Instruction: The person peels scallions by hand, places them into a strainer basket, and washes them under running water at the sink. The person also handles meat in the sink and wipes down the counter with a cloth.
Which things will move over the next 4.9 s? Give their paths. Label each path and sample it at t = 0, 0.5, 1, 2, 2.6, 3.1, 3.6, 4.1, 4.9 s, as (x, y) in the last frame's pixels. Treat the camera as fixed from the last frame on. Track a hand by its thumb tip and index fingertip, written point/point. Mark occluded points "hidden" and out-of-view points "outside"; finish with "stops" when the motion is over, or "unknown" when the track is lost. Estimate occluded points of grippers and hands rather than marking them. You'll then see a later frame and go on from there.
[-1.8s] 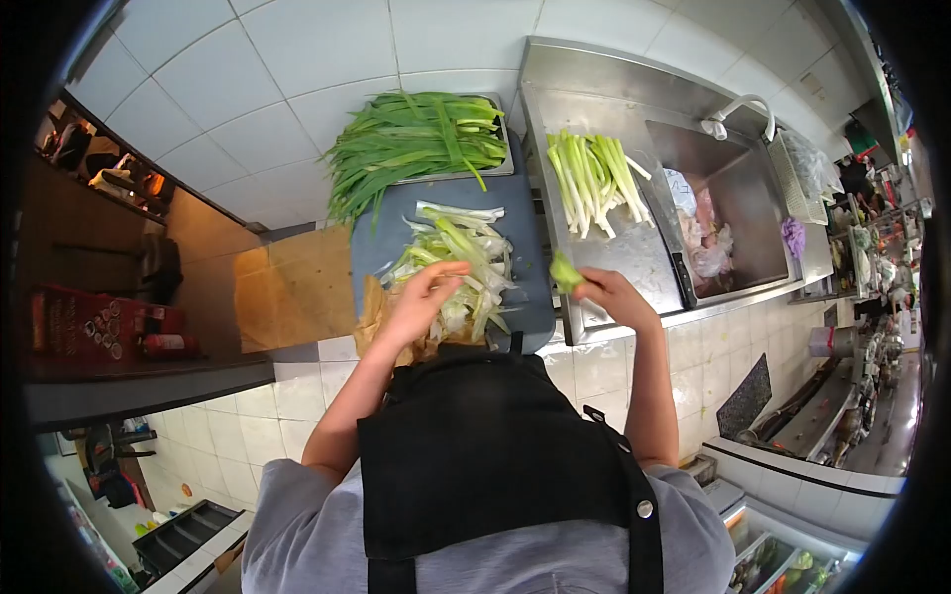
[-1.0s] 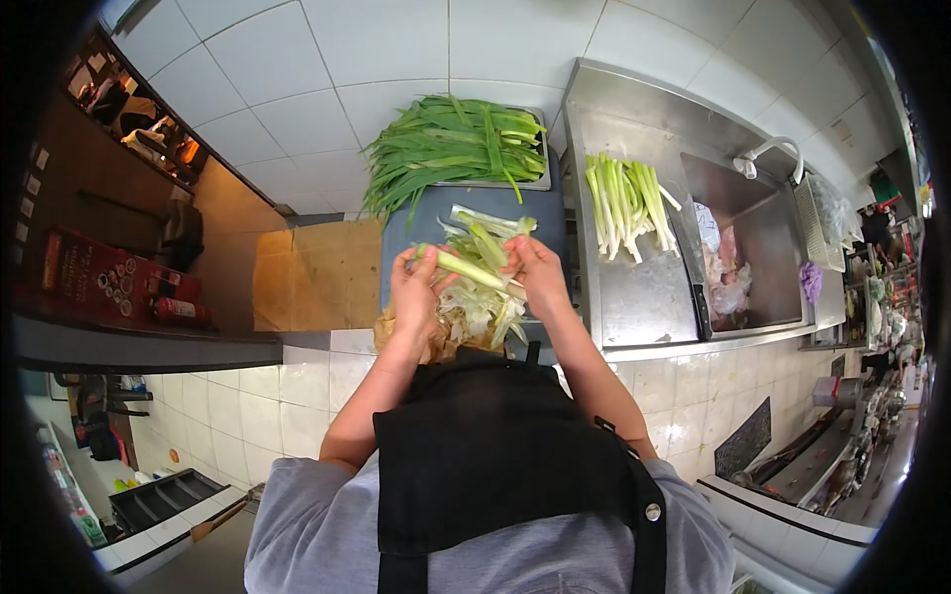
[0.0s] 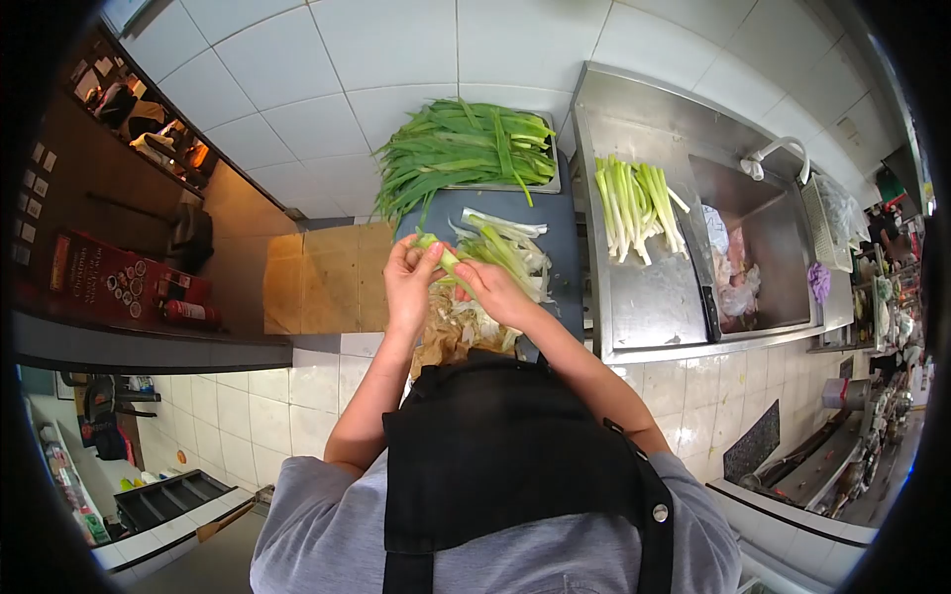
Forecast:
single trimmed scallion stalk: (452, 264) (465, 264) (477, 262) (317, 244) (428, 257) (441, 265) stops
left hand: (436, 244)/(427, 233) (446, 243)/(442, 230) (470, 246)/(460, 235) (282, 243)/(275, 246) (410, 231)/(391, 230) (423, 236)/(406, 229) (435, 235)/(417, 222) (445, 238)/(428, 225) (437, 233)/(423, 218)
right hand: (455, 270)/(449, 277) (474, 258)/(475, 264) (510, 235)/(507, 247) (593, 235)/(576, 238) (478, 290)/(478, 276) (490, 302)/(492, 296) (489, 307)/(486, 300) (489, 317)/(493, 307) (479, 314)/(482, 308)

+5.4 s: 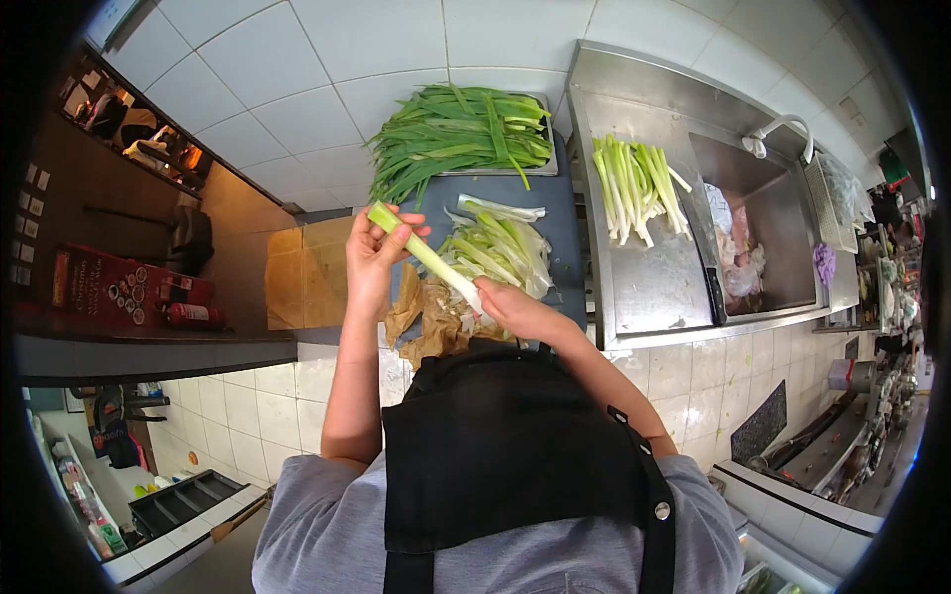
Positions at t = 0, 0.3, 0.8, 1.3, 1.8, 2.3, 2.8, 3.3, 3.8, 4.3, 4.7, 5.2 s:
single trimmed scallion stalk: (428, 258) (426, 259) (428, 258) (430, 254) (442, 253) (661, 166) hidden hidden hidden hidden hidden hidden
pile of scallion peelings with brown paper: (478, 272) (478, 272) (478, 272) (478, 272) (478, 272) (478, 272) (479, 276) (478, 269) (471, 270) (474, 258) (644, 273) (811, 445)
left hand: (407, 225)/(398, 210) (398, 222)/(394, 207) (399, 218)/(395, 206) (386, 219)/(396, 199) (419, 239)/(421, 229) (397, 258)/(392, 243) (443, 347)/(407, 294) (467, 326)/(420, 285) (485, 303)/(452, 280) (472, 279)/(452, 263) (614, 296)/(583, 254) (787, 442)/(790, 409)
right hand: (478, 297)/(472, 295) (481, 299)/(470, 294) (479, 313)/(462, 291) (489, 287)/(480, 289) (483, 286)/(481, 255) (658, 194)/(673, 174) (510, 216)/(525, 197) (499, 258)/(507, 223) (480, 303)/(483, 259) (469, 291)/(467, 253) (596, 314)/(602, 261) (782, 446)/(793, 421)

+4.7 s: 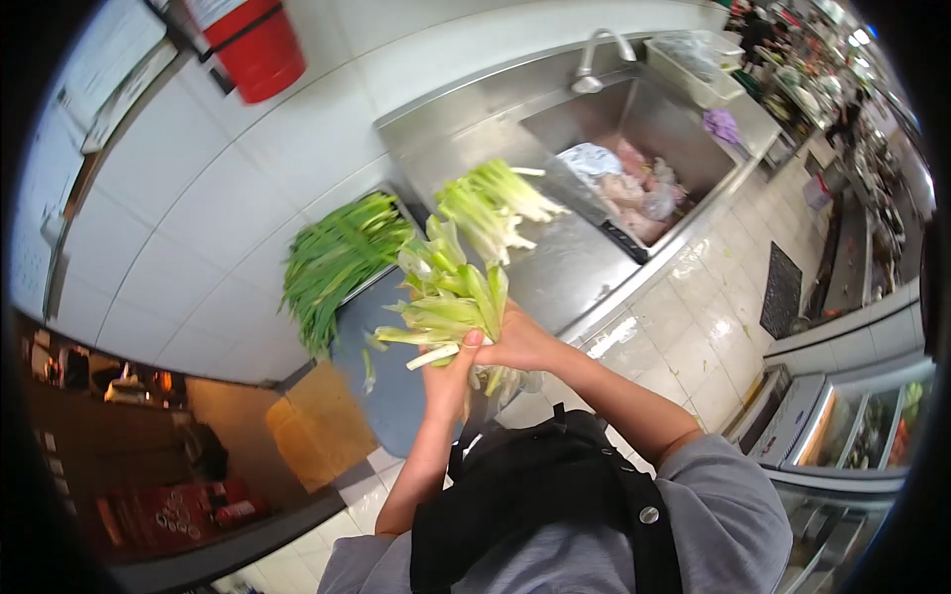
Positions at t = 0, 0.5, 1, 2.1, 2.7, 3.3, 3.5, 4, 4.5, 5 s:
pile of scallion peelings with brown paper: (461, 312) (777, 302) (816, 272) (833, 165) (825, 135) (794, 89) (789, 80) (771, 60) (761, 54) (757, 68)
left hand: (477, 334)/(443, 314) (776, 316)/(758, 286) (821, 281)/(804, 260) (836, 169)/(825, 159) (828, 135)/(818, 129) (799, 89)/(790, 86) (793, 78)/(787, 77) (775, 58)/(768, 56) (764, 49)/(759, 49) (755, 57)/(751, 60)
right hand: (470, 358)/(452, 313) (771, 325)/(770, 293) (814, 283)/(811, 266) (838, 167)/(832, 160) (830, 132)/(826, 129) (800, 89)/(794, 86) (793, 79)/(789, 77) (776, 59)/(771, 57) (764, 49)/(765, 51) (761, 61)/(764, 65)

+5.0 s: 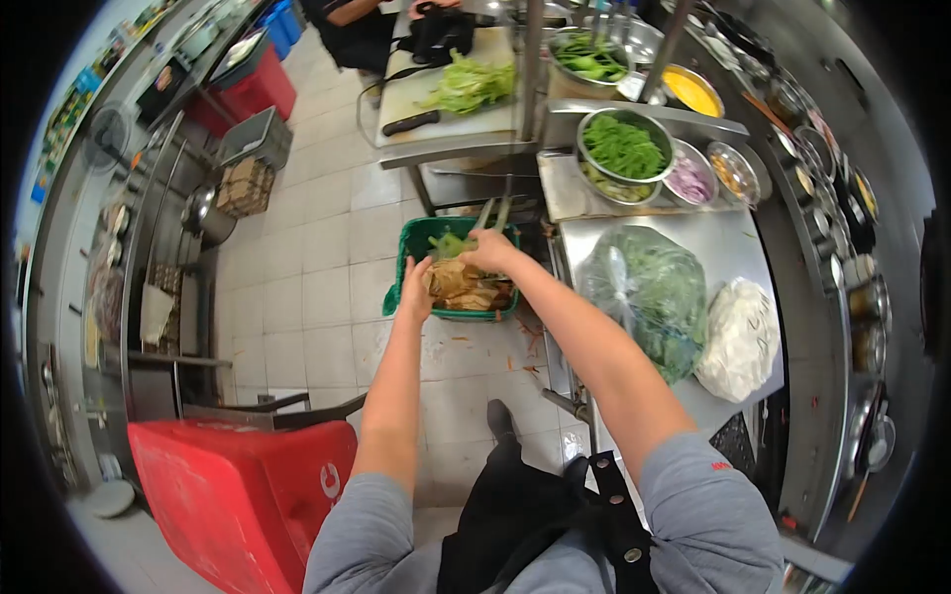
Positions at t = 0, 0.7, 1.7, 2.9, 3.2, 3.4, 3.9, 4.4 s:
pile of scallion peelings with brown paper: (461, 273) (519, 334) hidden hidden hidden hidden hidden hidden
left hand: (426, 258)/(416, 253) (572, 439)/(568, 439) (770, 477)/(768, 475) outside outside outside outside outside
right hand: (458, 262)/(471, 231) (725, 531)/(729, 517) outside outside outside outside unknown

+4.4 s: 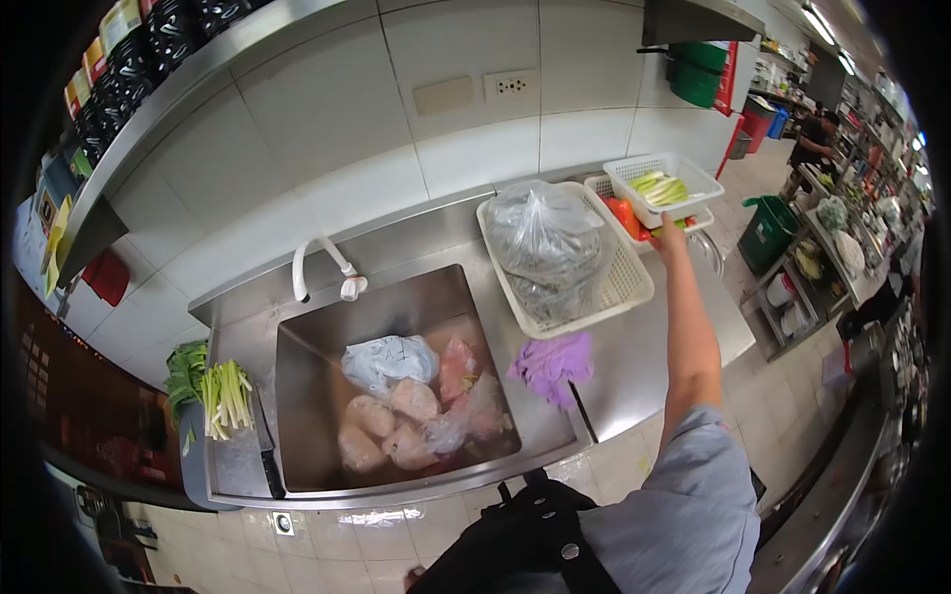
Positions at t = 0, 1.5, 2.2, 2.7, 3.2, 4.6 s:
white plastic strainer basket: (663, 186) (651, 401) (695, 297) (753, 260) (602, 240) (261, 352)
small batch of trimmed scallion stalks: (660, 189) (646, 408) (652, 315) (676, 333) stops
left hand: (420, 560)/(418, 555) (608, 422)/(606, 415) (680, 334)/(656, 321) (657, 347)/(640, 314) (545, 447)/(528, 408) (202, 443)/(197, 436)
right hand: (660, 208)/(653, 218) (710, 430)/(714, 433) (694, 345)/(695, 343) (766, 319)/(767, 316) (689, 335)/(699, 329) (276, 366)/(275, 361)

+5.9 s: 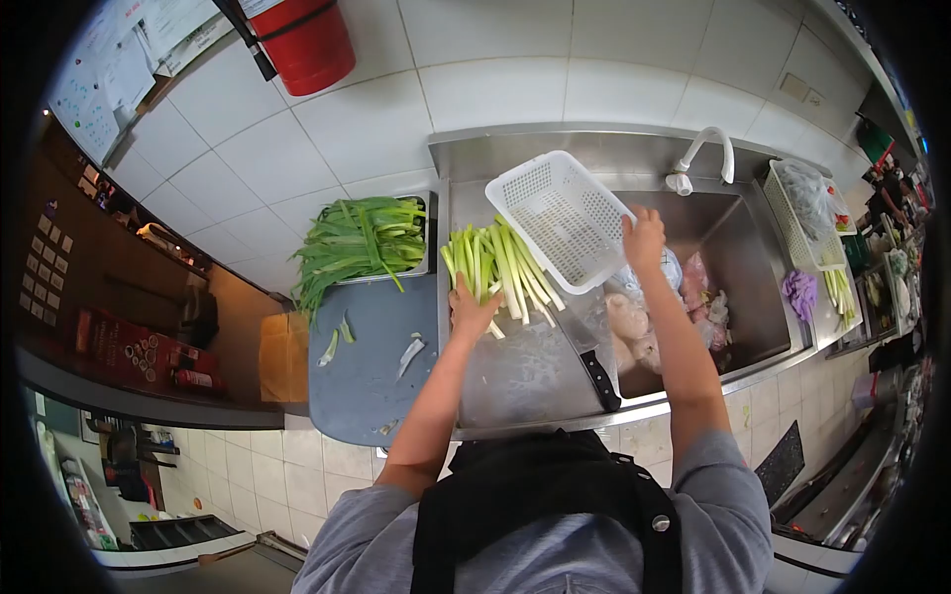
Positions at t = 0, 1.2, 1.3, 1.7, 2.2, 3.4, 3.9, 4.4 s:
bunch of peeled scallion stalks: (499, 269) (477, 279) (474, 279) (467, 262) (571, 222) (559, 234) stops
loose peeled scallion stalk: hidden hidden hidden hidden (494, 269) (480, 285) (550, 214) hidden
left hand: (499, 296)/(454, 272) (475, 287)/(469, 283) (470, 287)/(469, 281) (467, 284)/(467, 274) (570, 206)/(560, 211) (485, 319)/(468, 310) (559, 236)/(537, 223) (506, 267)/(497, 277)
right hand: (625, 222)/(633, 211) (481, 279)/(507, 272) (478, 284)/(504, 278) (479, 279)/(499, 267) (583, 224)/(587, 223) (611, 243)/(622, 238) (599, 257)/(614, 248) (685, 183)/(679, 197)

